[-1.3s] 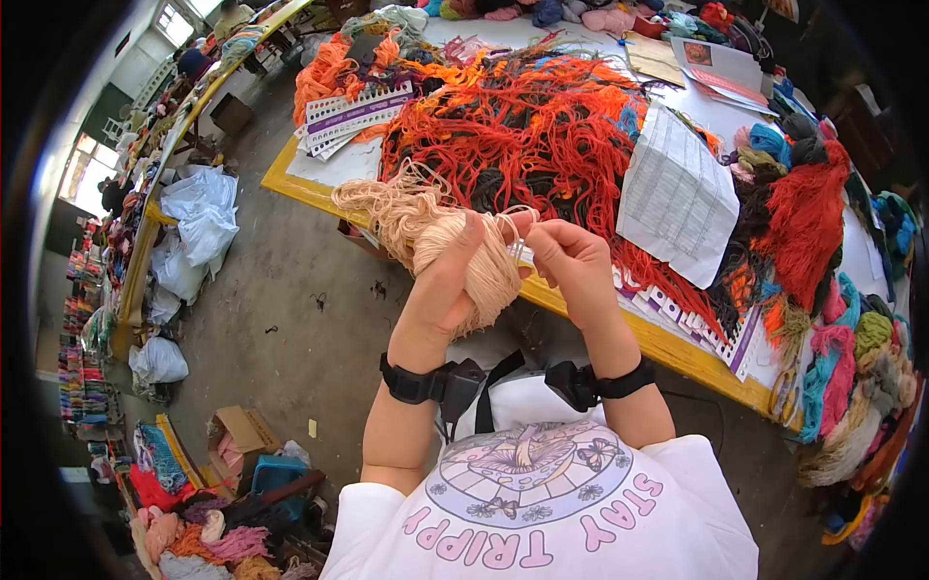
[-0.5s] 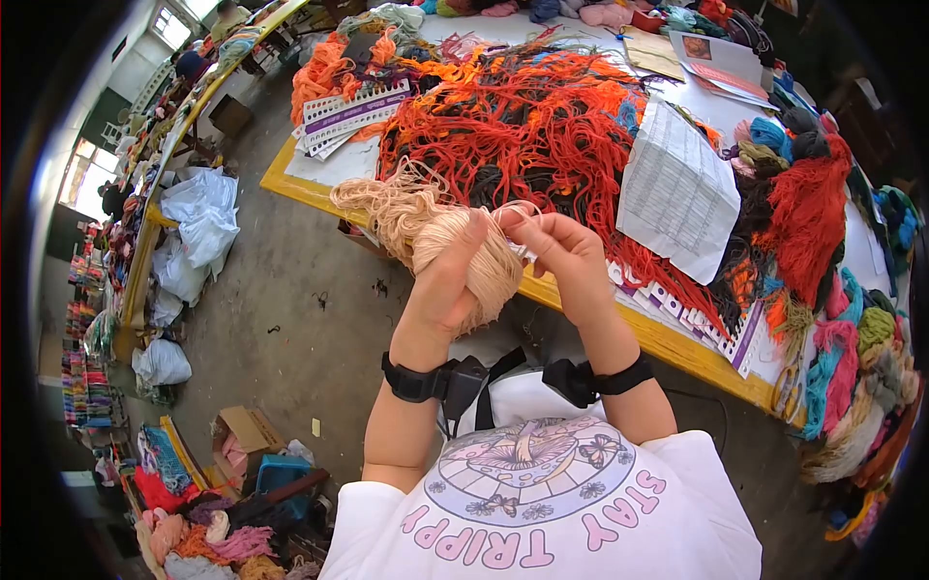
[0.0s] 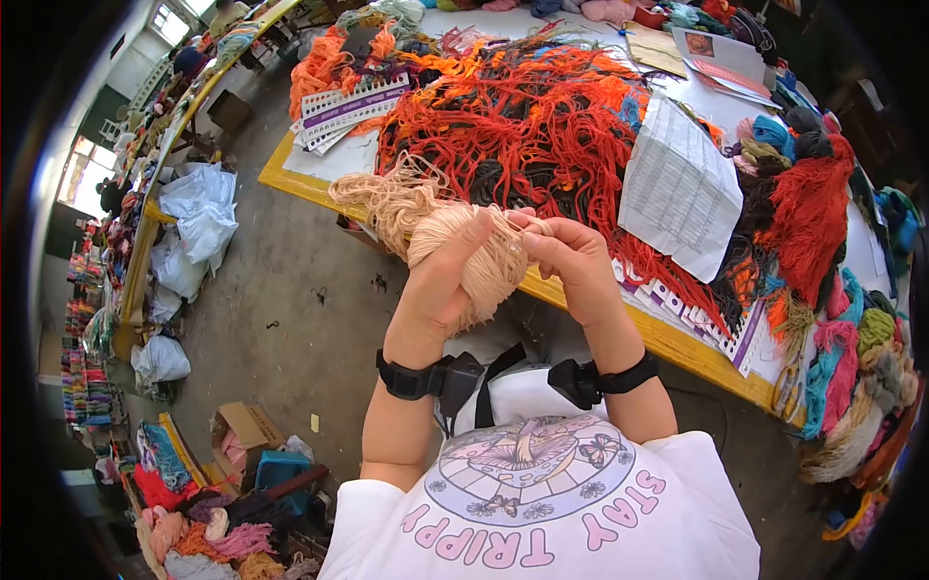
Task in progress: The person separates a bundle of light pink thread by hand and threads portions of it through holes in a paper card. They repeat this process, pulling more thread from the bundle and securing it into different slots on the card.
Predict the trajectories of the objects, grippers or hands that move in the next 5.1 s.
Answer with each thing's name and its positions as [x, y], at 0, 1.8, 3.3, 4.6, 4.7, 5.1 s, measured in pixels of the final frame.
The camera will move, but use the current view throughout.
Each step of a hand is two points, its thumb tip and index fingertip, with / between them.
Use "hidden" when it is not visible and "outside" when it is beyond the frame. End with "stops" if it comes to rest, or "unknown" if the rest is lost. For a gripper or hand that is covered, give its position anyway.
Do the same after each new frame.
light pink thread bundle: [470, 252] [352, 304] [491, 233] [464, 226] [466, 225] [479, 225]
light pink thread strands: hidden [695, 295] [649, 281] stops
white and purple punched card: [636, 287] [636, 287] [549, 248] [527, 229] [528, 229] [531, 222]
left hand: [478, 206]/[520, 211] [250, 285]/[261, 273] [538, 225]/[531, 229] [510, 224]/[509, 230] [514, 222]/[512, 226] [509, 207]/[518, 211]
right hand: [531, 237]/[526, 240] [821, 279]/[823, 287] [555, 225]/[557, 229] [552, 222]/[547, 227] stops

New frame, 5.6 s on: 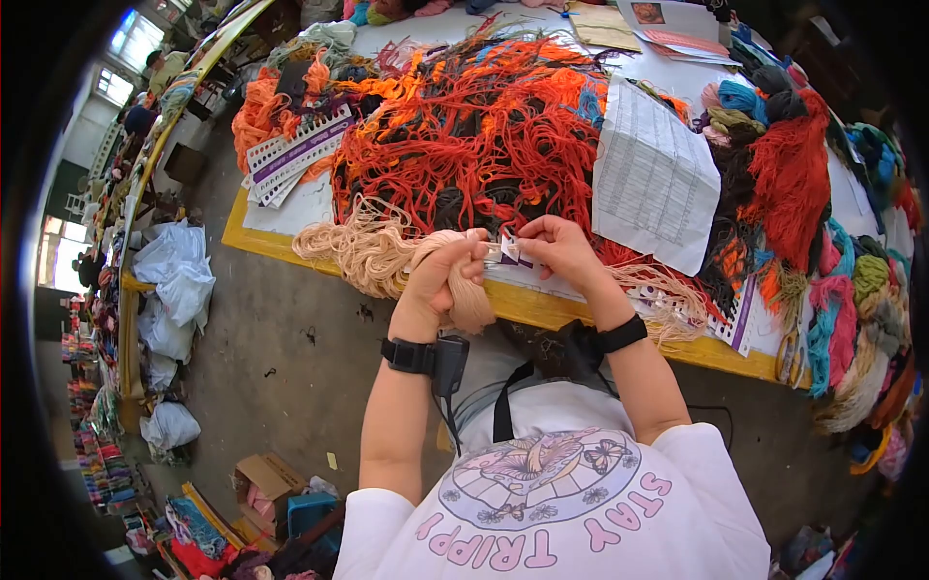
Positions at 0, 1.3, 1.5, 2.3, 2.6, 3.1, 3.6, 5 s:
light pink thread bundle: [456, 268] [337, 241] [444, 264] [406, 260] [401, 283] [473, 283] [481, 286] [485, 285]
light pink thread strands: [642, 286] [429, 247] [495, 255] [469, 250] [455, 257] hidden hidden hidden
white and purple punched card: [509, 252] [502, 262] [506, 261] [491, 263] [538, 273] stops
left hand: [475, 235]/[483, 239] [363, 213]/[365, 210] [487, 252]/[486, 243] [436, 227]/[439, 233] [387, 237]/[427, 230] [511, 250]/[534, 232] [501, 239]/[536, 239] [509, 239]/[542, 232]
right hand: [520, 243]/[521, 239] [511, 239]/[514, 240] [512, 249]/[518, 248] [506, 259]/[512, 239] [480, 265]/[477, 256] [527, 270]/[521, 273] [559, 251]/[543, 257] [539, 260]/[533, 260]

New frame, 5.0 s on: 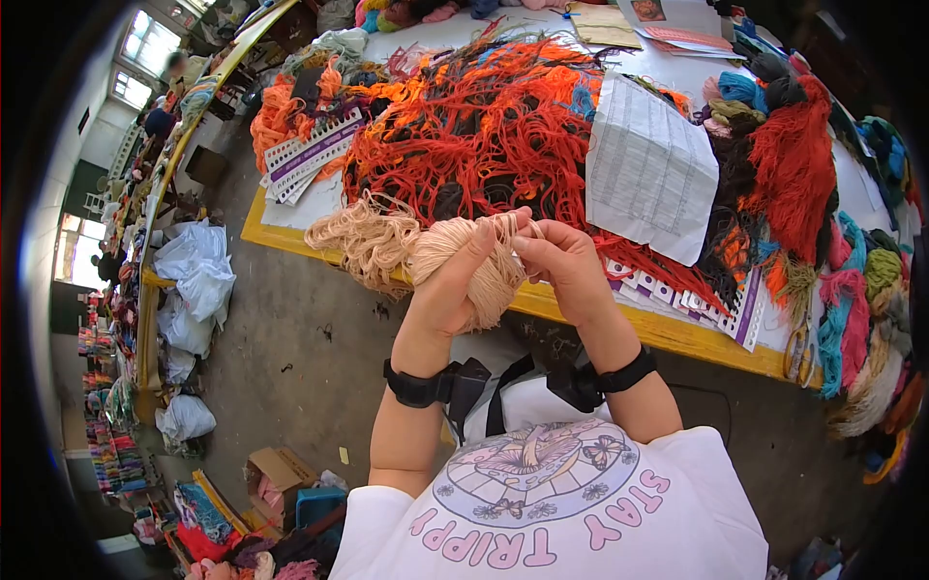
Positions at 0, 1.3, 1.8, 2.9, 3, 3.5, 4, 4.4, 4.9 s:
light pink thread bundle: [467, 264] [368, 340] [465, 254] [465, 251] [464, 252] [451, 250] [459, 253] [457, 243] [427, 250]
light pink thread strands: hidden [745, 300] [631, 264] [639, 271] [638, 271] [638, 273] [630, 260] [619, 253] [491, 239]
white and purple punched card: [517, 252] [517, 252] [517, 252] [516, 233] [517, 234] [514, 234] [512, 234] [523, 237] [516, 241]
left hand: [485, 219]/[521, 214] [256, 321]/[266, 316] [527, 242]/[529, 246] [511, 237]/[518, 247] [513, 241]/[518, 248] [494, 239]/[490, 243] [473, 221]/[487, 221] [499, 236]/[499, 234] [462, 226]/[462, 209]
right hand: [519, 240]/[515, 242] [846, 260]/[847, 263] [544, 228]/[520, 238] [531, 239]/[533, 235] [531, 242]/[532, 238] [535, 240]/[528, 238] [536, 238]/[533, 232] [527, 231]/[523, 228] [516, 233]/[518, 231]

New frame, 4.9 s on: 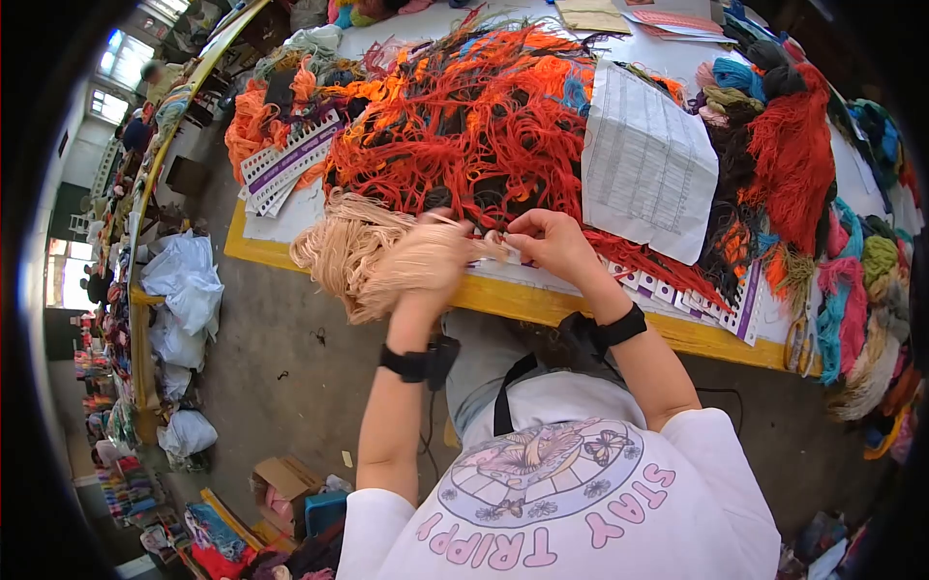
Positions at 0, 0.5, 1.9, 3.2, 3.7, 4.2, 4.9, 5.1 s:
light pink thread bundle: [418, 264] [440, 263] [447, 285] [444, 292] [455, 282] [453, 283] [441, 280] [401, 306]
white and purple punched card: [515, 257] [516, 257] hidden hidden hidden hidden hidden [523, 276]
left hand: [454, 236]/[453, 217] [501, 245]/[487, 247] [427, 213]/[494, 205] [412, 218]/[490, 218] [426, 221]/[485, 216] [456, 236]/[502, 216] [457, 233]/[480, 217] [309, 264]/[317, 251]
right hand: [512, 240]/[513, 237] [511, 249]/[511, 240] [521, 219]/[506, 224] [507, 242]/[494, 244] [524, 223]/[512, 232] [501, 239]/[503, 248] [506, 240]/[502, 242] [660, 189]/[649, 200]

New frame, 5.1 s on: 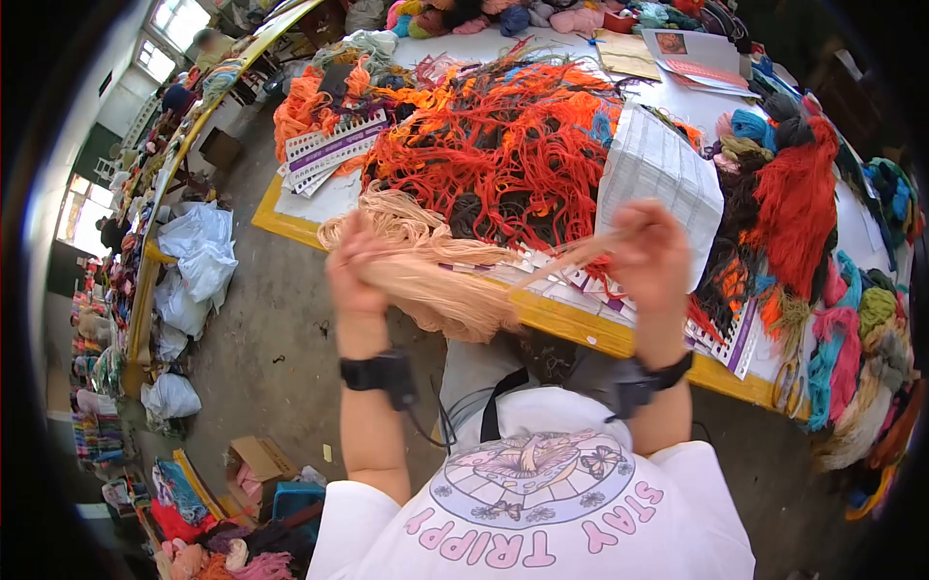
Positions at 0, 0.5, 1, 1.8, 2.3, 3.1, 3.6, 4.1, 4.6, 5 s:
light pink thread bundle: [421, 286] [338, 326] [483, 276] [485, 278] [488, 264] [487, 257] [491, 260] [466, 257] [492, 257] [492, 257]
light pink thread strands: [569, 258] [724, 324] [650, 290] [655, 291] [656, 296] stops
white and purple punched card: [534, 270] [534, 270] [534, 270] [534, 270] [534, 270] [548, 257] [546, 251] [536, 255] [540, 253] [552, 261]
left hand: [346, 231]/[356, 221] [274, 297]/[293, 264] [485, 242]/[508, 231] [488, 236]/[505, 227] [534, 248]/[534, 248] [535, 249]/[531, 260] [537, 255]/[538, 262] [507, 248]/[509, 252] [526, 248]/[532, 248] [539, 264]/[538, 262]
right hand: [661, 208]/[650, 215] [825, 259]/[816, 253] [527, 263]/[524, 259] [552, 246]/[535, 245] [541, 250]/[536, 243] [554, 247]/[553, 252] [551, 253]/[550, 255] [555, 248]/[548, 252] [549, 259]/[554, 249] [551, 253]/[544, 250]

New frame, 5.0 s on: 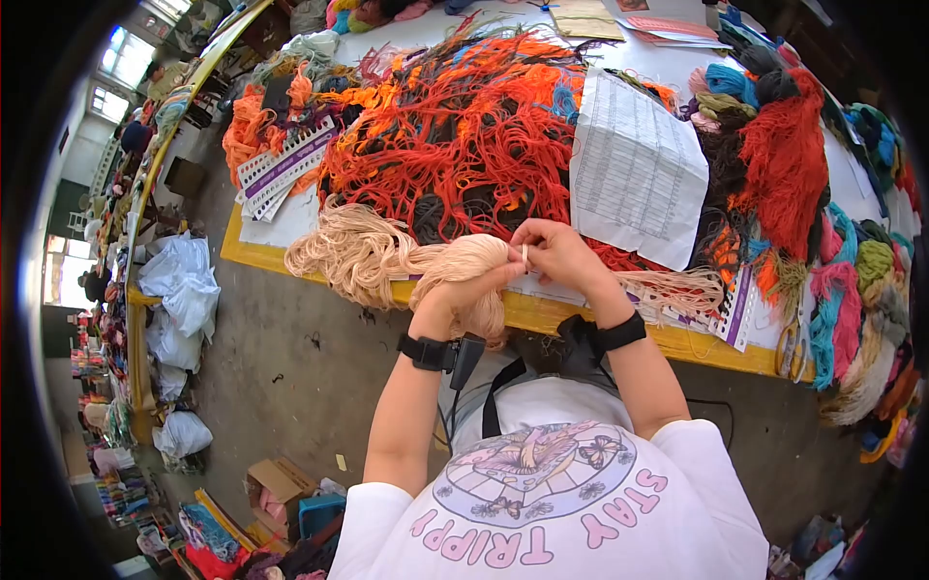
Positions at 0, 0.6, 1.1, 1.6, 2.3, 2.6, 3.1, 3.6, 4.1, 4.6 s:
light pink thread bundle: [462, 264] [433, 271] [442, 266] [370, 279] [403, 294] [437, 303] [450, 299] [447, 294] stops
light pink thread strands: [646, 286] [498, 255] [501, 250] [451, 257] [481, 269] hidden hidden hidden hidden hidden
white and purple punched card: [525, 264] [518, 268] [511, 263] [489, 268] [525, 298] [525, 298] [525, 298] [525, 298] [525, 298] hidden
left hand: [513, 265]/[512, 262] [481, 251]/[480, 239] [491, 255]/[489, 244] [388, 241]/[401, 238] [461, 276]/[472, 276] [419, 244]/[481, 235] [469, 252]/[505, 246] [473, 249]/[502, 250] [458, 238]/[492, 244] [470, 244]/[507, 239]
right hand: [525, 250]/[517, 247] [518, 252]/[520, 245] [521, 254]/[522, 247] [512, 254]/[513, 244] [501, 235]/[498, 225] [515, 241]/[515, 230] [517, 274]/[508, 271] [509, 274]/[504, 274] [522, 253]/[508, 268] [495, 267]/[493, 269]

